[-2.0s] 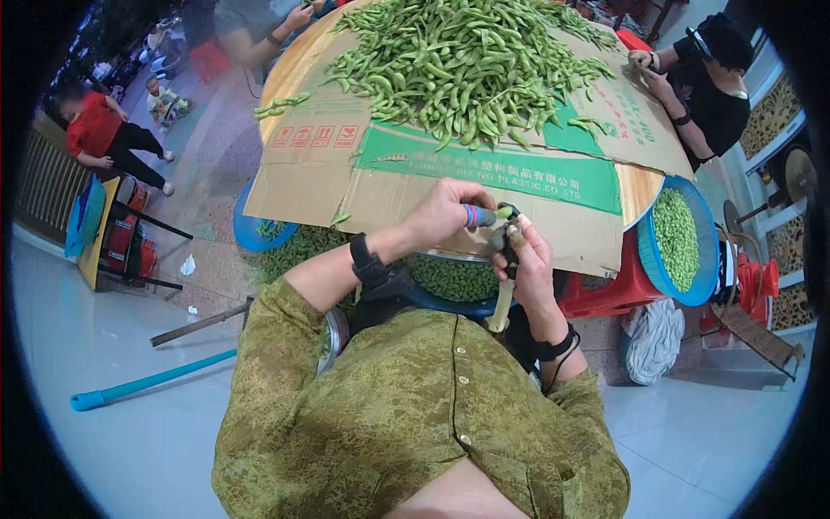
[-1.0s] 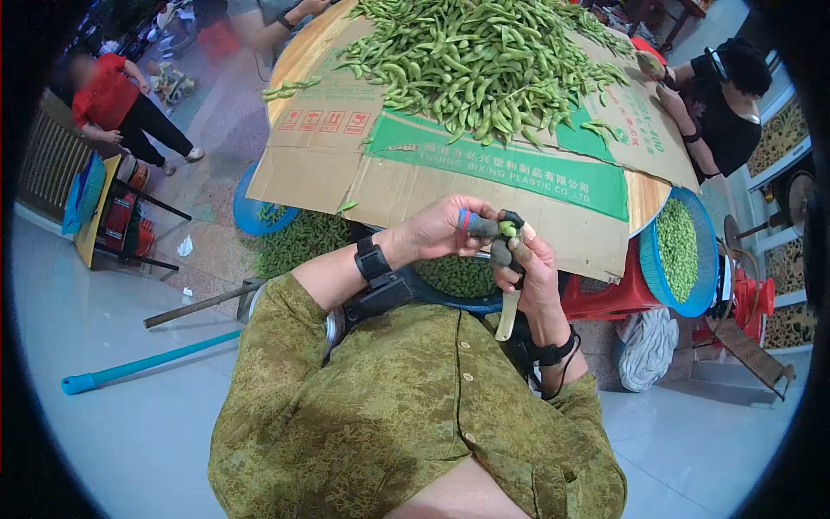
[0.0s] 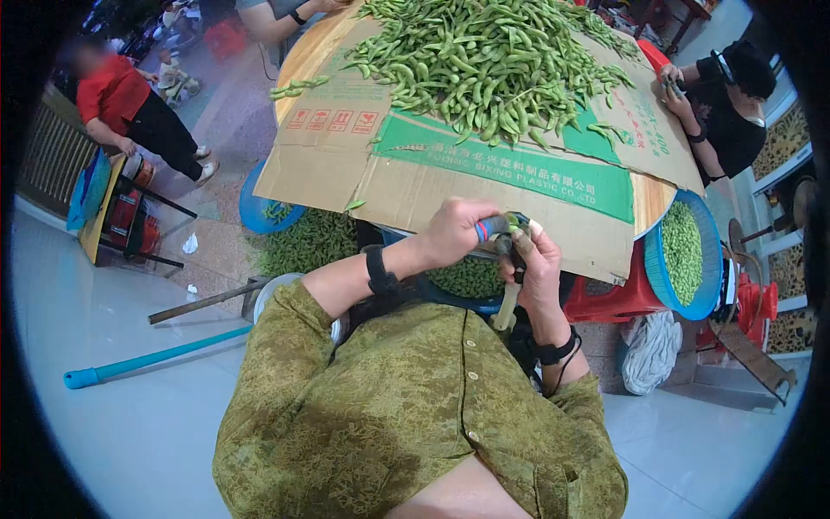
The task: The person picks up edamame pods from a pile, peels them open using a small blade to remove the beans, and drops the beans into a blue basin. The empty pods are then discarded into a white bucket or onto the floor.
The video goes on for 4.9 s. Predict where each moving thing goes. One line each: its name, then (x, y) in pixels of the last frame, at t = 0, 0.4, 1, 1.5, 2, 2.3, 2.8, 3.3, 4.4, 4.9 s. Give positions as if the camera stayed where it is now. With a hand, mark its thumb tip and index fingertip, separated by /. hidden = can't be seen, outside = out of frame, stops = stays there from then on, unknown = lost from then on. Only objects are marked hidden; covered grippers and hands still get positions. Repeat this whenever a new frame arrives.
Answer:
small knife with cream handle: (510, 295) (520, 291) hidden hidden (557, 284) hidden hidden hidden (511, 306) (495, 315)
green edamame pod: (514, 230) (503, 227) (500, 243) (504, 246) (416, 248) (369, 249) (369, 249) (369, 249) (369, 249) hidden
shelled green bean: hidden hidden (549, 202) (549, 202) (549, 202) (547, 190) (487, 231) (487, 230) hidden hidden
left hand: (498, 222)/(503, 221) (485, 230)/(492, 214) (492, 243)/(494, 229) (492, 249)/(495, 234) (416, 263)/(420, 257) (337, 258)/(341, 248) (481, 137)/(477, 134) (499, 123)/(501, 123) (416, 111)/(411, 105) (458, 164)/(462, 161)
right hand: (517, 233)/(509, 225) (518, 240)/(523, 231) (499, 251)/(511, 241) (500, 261)/(507, 235) (557, 226)/(552, 209) (554, 202)/(556, 189) (505, 253)/(499, 237) (527, 244)/(528, 223) (512, 244)/(504, 236) (506, 248)/(492, 238)

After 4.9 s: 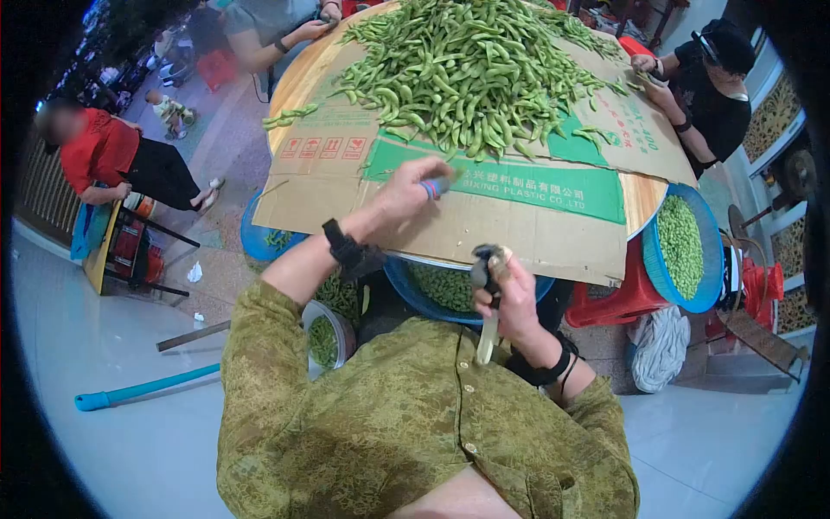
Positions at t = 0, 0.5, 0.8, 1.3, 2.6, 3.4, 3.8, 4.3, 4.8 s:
small knife with cream handle: (489, 327) (496, 320) (497, 319) (506, 322) (503, 318) hidden hidden hidden (492, 313)
green edamame pod: (453, 175) (492, 234) (492, 234) (496, 238) (483, 243) (472, 254) (470, 266) (454, 289) hidden
left hand: (443, 183)/(447, 179) (475, 241)/(481, 242) (474, 242)/(476, 239) (475, 242)/(483, 242) (471, 251)/(478, 255) (456, 273)/(465, 269) (458, 277)/(467, 264) (430, 304)/(442, 289) (370, 196)/(369, 194)
right hand: (495, 261)/(480, 252) (504, 249)/(486, 240) (504, 251)/(490, 248) (504, 251)/(486, 241) (482, 252)/(490, 233) (481, 264)/(487, 241) (480, 270)/(484, 252) (474, 285)/(472, 265) (493, 253)/(483, 245)

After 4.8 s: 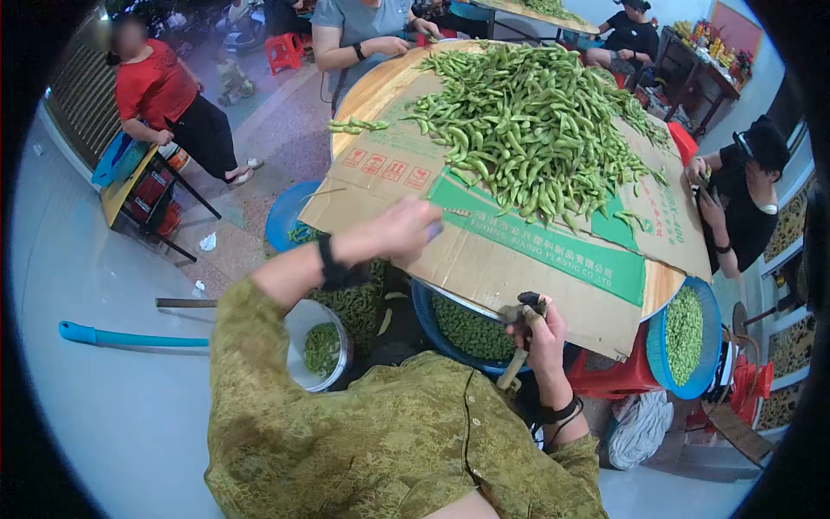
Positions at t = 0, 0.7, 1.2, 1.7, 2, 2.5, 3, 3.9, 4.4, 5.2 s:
small knife with cream handle: (515, 363) (512, 364) (510, 364) (513, 361) (522, 363) (536, 365) (536, 354) (518, 368) (521, 370) (527, 376)
green edamame pod: hidden (495, 227) (520, 291) (521, 295) (509, 307) hidden hidden hidden hidden hidden
left hand: (431, 230)/(429, 227) (494, 229)/(485, 222) (511, 295)/(515, 283) (512, 288)/(513, 276) (509, 288)/(513, 282) (428, 316)/(431, 311) (485, 170)/(468, 167) (514, 297)/(518, 295) (509, 305)/(514, 302) (499, 303)/(516, 291)
right hand: (529, 310)/(522, 300) (537, 304)/(522, 298) (525, 307)/(514, 300) (523, 308)/(517, 293) (511, 319)/(519, 299) (544, 312)/(541, 299) (544, 302)/(543, 290) (538, 309)/(524, 285) (535, 313)/(522, 294) (534, 310)/(526, 309)

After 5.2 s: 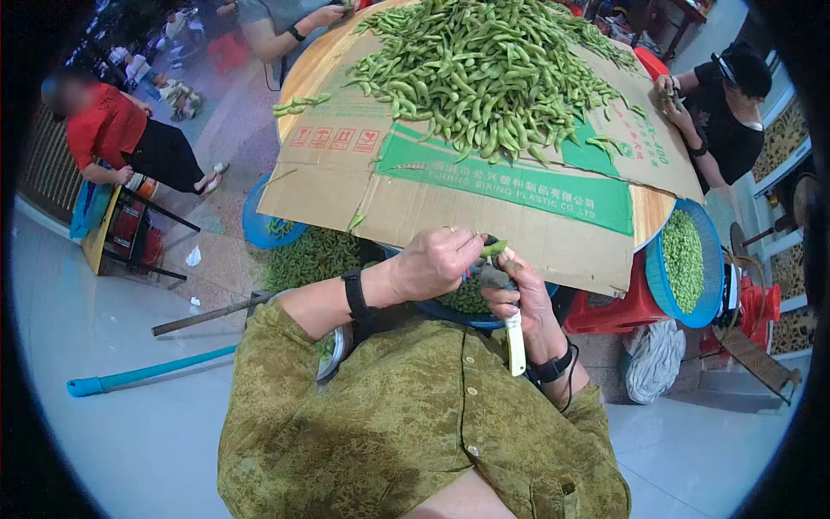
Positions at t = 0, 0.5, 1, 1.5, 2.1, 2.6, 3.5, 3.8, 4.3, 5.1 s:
small knife with cream handle: (514, 331) (504, 328) hidden hidden hidden hidden hidden (510, 330) (496, 336) (500, 327)
green edamame pod: (493, 248) (490, 247) (488, 255) (485, 275) (482, 269) (481, 274) hidden hidden hidden hidden
left hand: (468, 256)/(483, 239) (478, 244)/(483, 253) (468, 271)/(489, 259) (471, 289)/(487, 280) (471, 281)/(471, 268) (458, 292)/(476, 268) (409, 115)/(408, 115) (411, 106)/(408, 103) (425, 129)/(423, 128) (479, 252)/(485, 252)
right hand: (509, 257)/(499, 257) (499, 260)/(489, 248) (495, 264)/(511, 243) (500, 269)/(507, 254) (489, 278)/(499, 265) (485, 285)/(497, 264) (491, 288)/(495, 277) (516, 261)/(507, 265) (503, 271)/(485, 272) (504, 264)/(491, 236)

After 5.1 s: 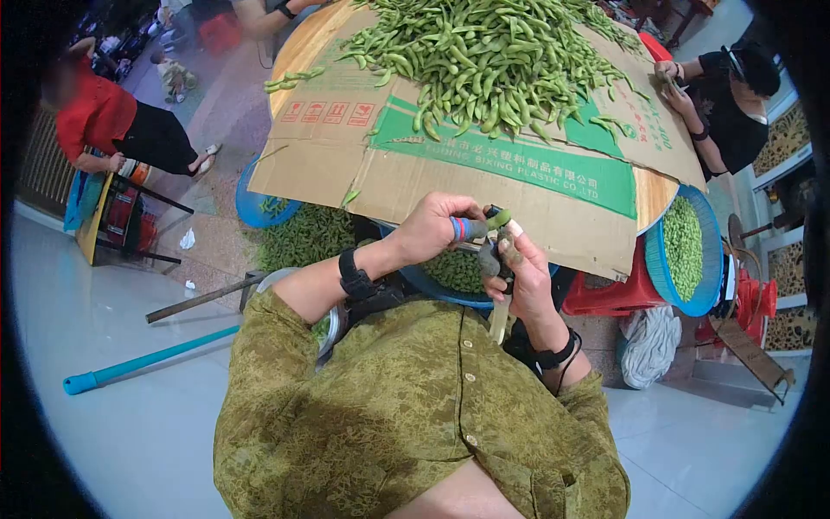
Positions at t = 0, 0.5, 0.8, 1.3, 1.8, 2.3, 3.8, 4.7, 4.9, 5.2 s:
green edamame pod: (431, 128) (431, 128) (431, 128) (431, 128) (431, 128) (431, 128) (431, 128) (443, 133) (482, 191) (494, 219)
left hand: (479, 229)/(486, 229) (482, 229)/(489, 227) (478, 223)/(487, 226) (462, 230)/(482, 211) (480, 238)/(483, 237) (468, 253)/(478, 245) (361, 229)/(361, 224) (437, 143)/(446, 140) (468, 205)/(472, 201) (474, 230)/(476, 228)
right hand: (505, 243)/(492, 213) (510, 239)/(494, 220) (515, 239)/(492, 222) (507, 232)/(487, 211) (499, 231)/(498, 219) (503, 241)/(507, 221) (483, 268)/(493, 253) (501, 243)/(487, 233) (505, 235)/(491, 218) (505, 241)/(489, 216)

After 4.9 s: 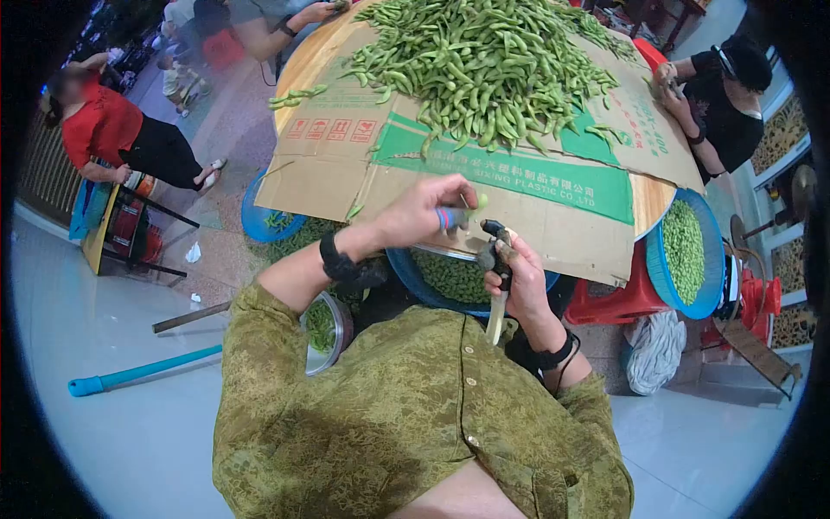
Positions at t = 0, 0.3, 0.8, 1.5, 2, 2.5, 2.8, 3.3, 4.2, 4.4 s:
small knife with cream handle: (498, 309) (496, 314) (498, 312) (509, 319) (501, 312) (513, 307) (524, 308) hidden hidden hidden
green edamame pod: (479, 202) (491, 228) (495, 231) (494, 232) (492, 227) (496, 234) (491, 247) (477, 251) (475, 260) (433, 269)
left hand: (466, 217)/(470, 213) (472, 240)/(475, 238) (477, 240)/(481, 235) (468, 243)/(477, 232) (477, 219)/(486, 229) (474, 242)/(480, 240) (473, 260)/(483, 248) (459, 252)/(473, 244) (461, 274)/(482, 238) (408, 282)/(426, 267)
right hand: (503, 244)/(489, 228) (503, 250)/(487, 226) (497, 253)/(486, 226) (509, 245)/(487, 221) (505, 242)/(490, 219) (498, 243)/(502, 227) (497, 254)/(503, 232) (506, 250)/(517, 236) (484, 265)/(491, 242) (488, 272)/(493, 256)

